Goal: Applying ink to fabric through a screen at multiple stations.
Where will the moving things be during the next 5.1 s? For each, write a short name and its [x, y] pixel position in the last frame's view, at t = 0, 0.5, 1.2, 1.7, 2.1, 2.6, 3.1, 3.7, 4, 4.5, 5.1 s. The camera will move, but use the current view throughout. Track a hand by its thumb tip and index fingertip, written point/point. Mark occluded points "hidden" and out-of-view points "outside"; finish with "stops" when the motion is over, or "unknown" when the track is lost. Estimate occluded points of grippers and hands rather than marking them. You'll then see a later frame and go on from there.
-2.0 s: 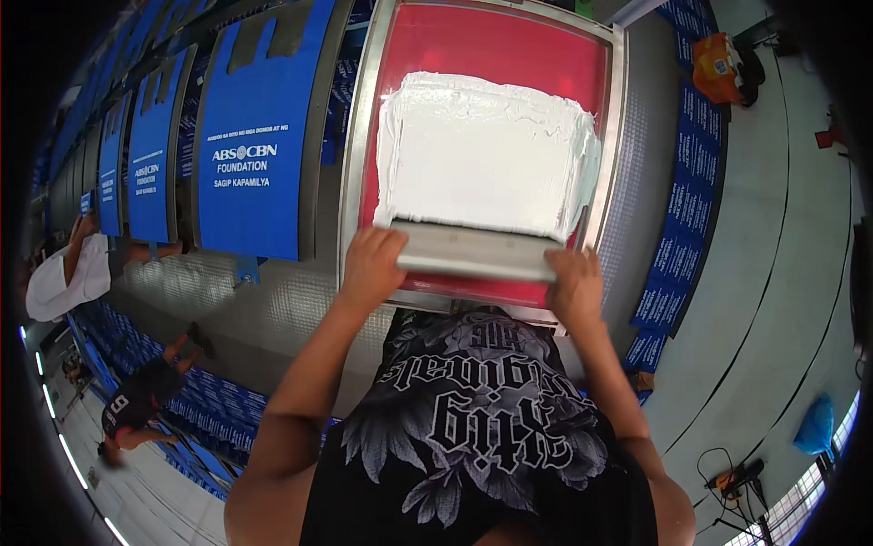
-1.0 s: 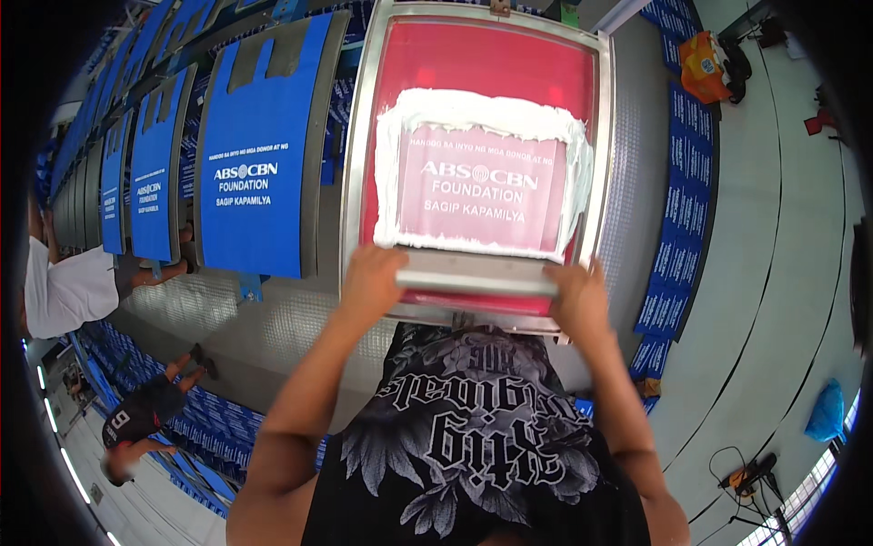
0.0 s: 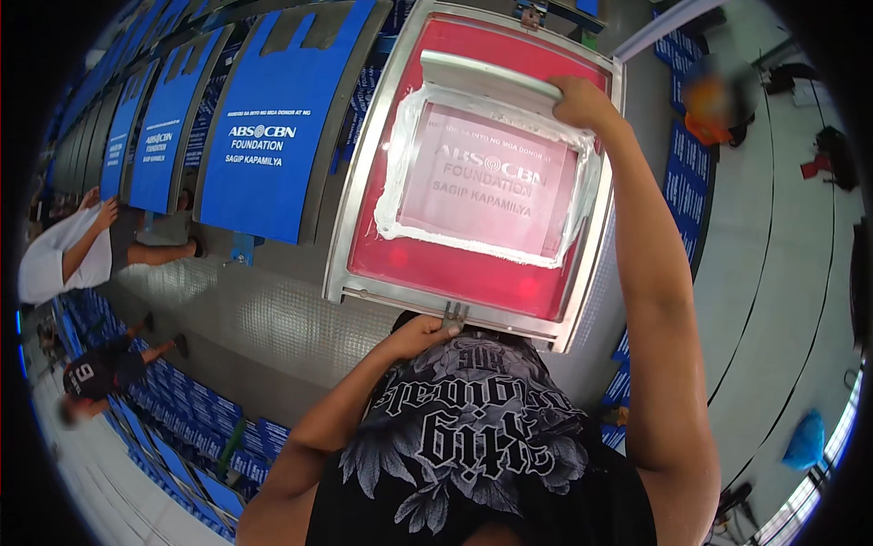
red printing screen in aluminum frame: [484, 171] [487, 158] [496, 169] [656, 239] [713, 182] [725, 56] outside outside outside outside outside
metal-handled squeegee: [496, 82] [467, 264] [496, 203] [653, 284] [717, 218] [735, 82] outside outside outside outside outside
left hand: [458, 328]/[453, 343] [460, 317]/[450, 337] [343, 213]/[337, 200] [577, 247]/[561, 223] [667, 175]/[654, 157] [694, 32]/[679, 20] outside outside outside outside outside
right hand: [568, 109]/[553, 86] [526, 287]/[515, 265] [565, 233]/[566, 218] [687, 325]/[690, 313] [742, 261]/[744, 252] [767, 120]/[767, 115] outside outside outside outside outside

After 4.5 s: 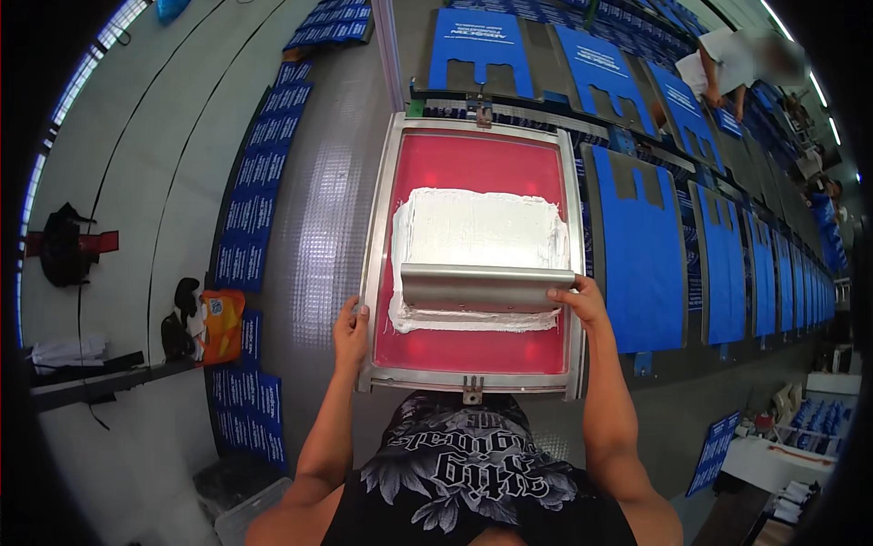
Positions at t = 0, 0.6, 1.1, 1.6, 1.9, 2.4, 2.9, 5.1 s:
metal-handled squeegee: [486, 287] [482, 268] [485, 290] [479, 225] [478, 322] [475, 242] [480, 225] [463, 273]
left hand: [364, 307]/[358, 297] [362, 295]/[355, 287] [377, 303]/[355, 285] [419, 239]/[422, 220] [407, 332]/[413, 308] [414, 257]/[412, 242] [426, 237]/[420, 225] [348, 301]/[340, 298]
right hand: [550, 294]/[551, 279] [550, 278]/[551, 266] [553, 295]/[554, 281] [550, 249]/[544, 235] [555, 327]/[544, 307] [551, 261]/[539, 248] [553, 246]/[541, 232] [536, 278]/[539, 269]

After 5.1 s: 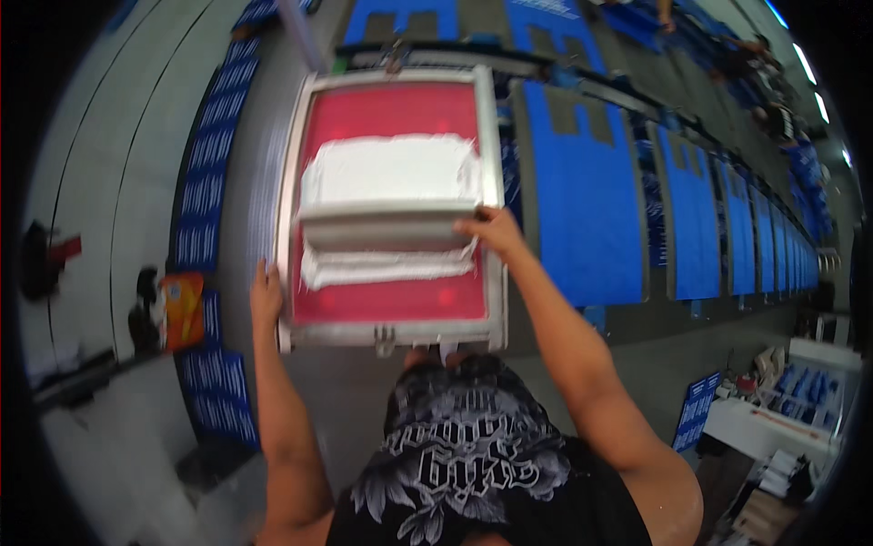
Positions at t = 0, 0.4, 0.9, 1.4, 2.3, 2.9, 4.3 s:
red printing screen in aluminum frame: [390, 205] [505, 210] [599, 218] [593, 229] [611, 216] stops
metal-handled squeegee: [387, 227] [514, 238] [599, 241] [591, 234] [593, 198] [598, 182] [579, 154]
left hand: [279, 263]/[275, 261] [373, 267]/[363, 258] [502, 267]/[484, 256] [502, 255]/[483, 247] [548, 214]/[555, 194] [564, 190]/[555, 177] [579, 172]/[567, 152]
right hand: [465, 228]/[471, 220] [584, 247]/[582, 231] [655, 249]/[651, 236] [648, 242]/[643, 231] [634, 221]/[628, 205] [644, 201]/[633, 187] [643, 173]/[629, 162]

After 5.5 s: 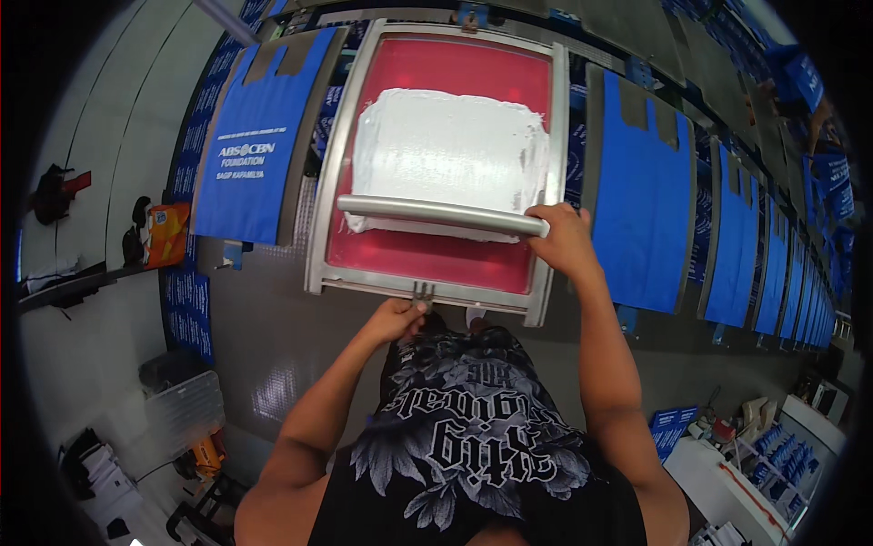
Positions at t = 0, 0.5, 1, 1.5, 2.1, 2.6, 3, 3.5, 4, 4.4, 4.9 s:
red printing screen in aluminum frame: [447, 156] [468, 162] [639, 214] [635, 212] [634, 212] [641, 210] [641, 210] [641, 210] [641, 210] [641, 210] [617, 210]
metal-handled squeegee: [442, 216] [464, 185] [644, 245] [638, 225] [637, 240] [655, 204] [640, 293] [639, 259] [645, 220] [646, 186] [637, 153]
left hand: [425, 306]/[416, 322] [326, 200]/[321, 195] [543, 239]/[530, 227] [551, 226]/[532, 218] [555, 232]/[533, 215] [613, 200]/[619, 182] [585, 297]/[598, 277] [590, 247]/[591, 227] [603, 215]/[599, 195] [612, 183]/[607, 166] [611, 341]/[593, 353]
right hand: [527, 236]/[531, 213] [549, 205]/[548, 194] [698, 268]/[695, 255] [690, 250]/[686, 237] [690, 261]/[688, 246] [691, 234]/[688, 219] [679, 302]/[677, 285] [686, 271]/[677, 253] [690, 245]/[682, 230] [686, 215]/[679, 201] [687, 180]/[679, 162]

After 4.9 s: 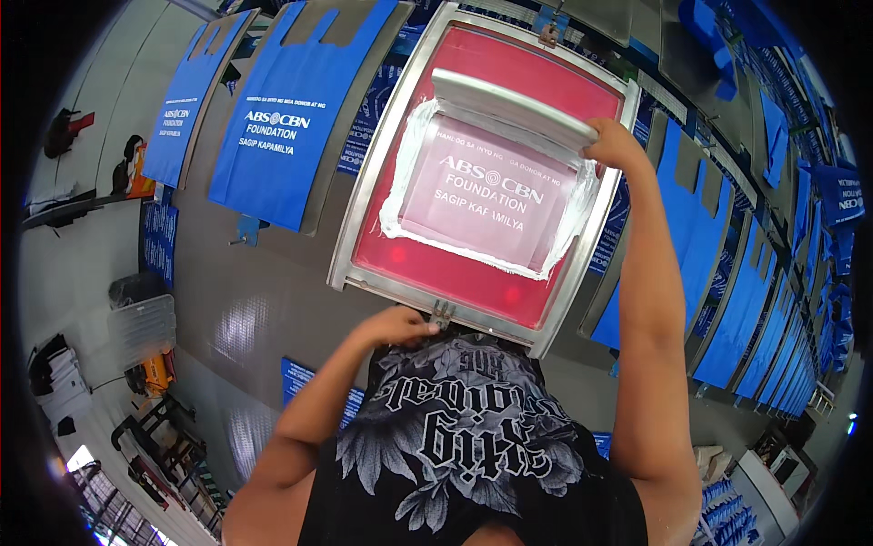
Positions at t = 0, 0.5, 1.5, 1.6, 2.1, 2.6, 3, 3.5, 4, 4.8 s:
red printing screen in aluminum frame: [488, 177] [491, 176] [513, 185] [529, 194] [661, 271] [653, 268] [659, 263] stops
metal-handled squeegee: [514, 109] [475, 204] [504, 210] [517, 225] [653, 297] [648, 282] [643, 309] [668, 254] [668, 255] [646, 316]
left hand: [434, 326]/[418, 334] [452, 327]/[443, 345] [353, 195]/[358, 189] [380, 206]/[377, 197] [570, 277]/[557, 261] [564, 257]/[547, 243] [601, 298]/[596, 270] [629, 246]/[640, 234] [632, 246]/[637, 232] [606, 296]/[611, 278]
right hand: [590, 148]/[584, 126] [541, 232]/[527, 203] [576, 247]/[576, 235] [607, 267]/[607, 253] [696, 329]/[698, 315] [692, 313]/[693, 297] [685, 338]/[689, 323] [696, 284]/[695, 271] [699, 289]/[698, 274] [687, 337]/[685, 318]

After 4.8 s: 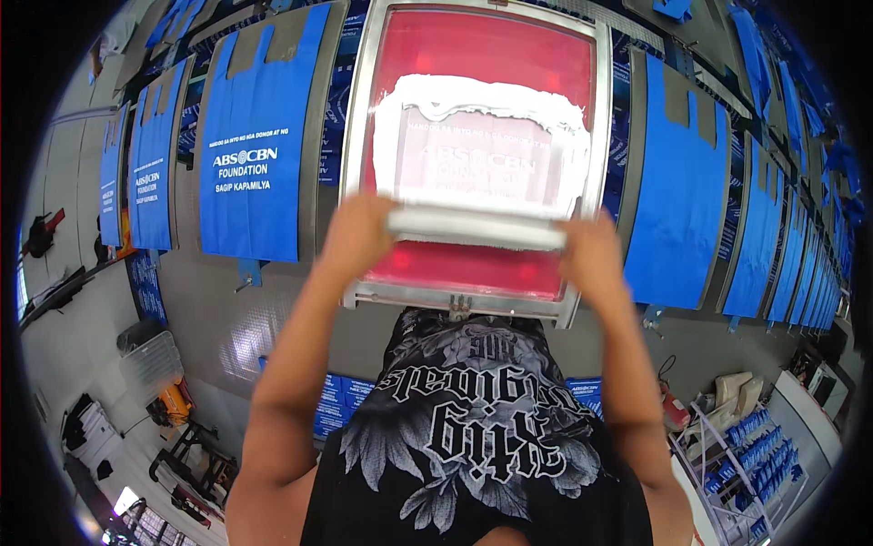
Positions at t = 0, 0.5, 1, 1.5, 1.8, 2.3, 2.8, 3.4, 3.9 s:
metal-handled squeegee: [475, 228] [484, 93] [474, 74] [468, 260] [468, 236] [467, 254] [474, 175] [487, 122] [496, 106]
left hand: [398, 219]/[398, 195] [414, 94]/[401, 71] [465, 322]/[462, 334] [471, 318]/[468, 337] [461, 303]/[456, 323] [398, 251]/[394, 235] [395, 189]/[406, 164] [411, 135]/[410, 121] [427, 114]/[420, 99]
right hand: [573, 245]/[561, 217] [575, 116]/[562, 97] [556, 100]/[541, 75] [519, 275]/[506, 257] [537, 253]/[534, 238] [557, 266]/[548, 245] [561, 205]/[551, 186] [579, 169]/[564, 146] [581, 146]/[568, 127]

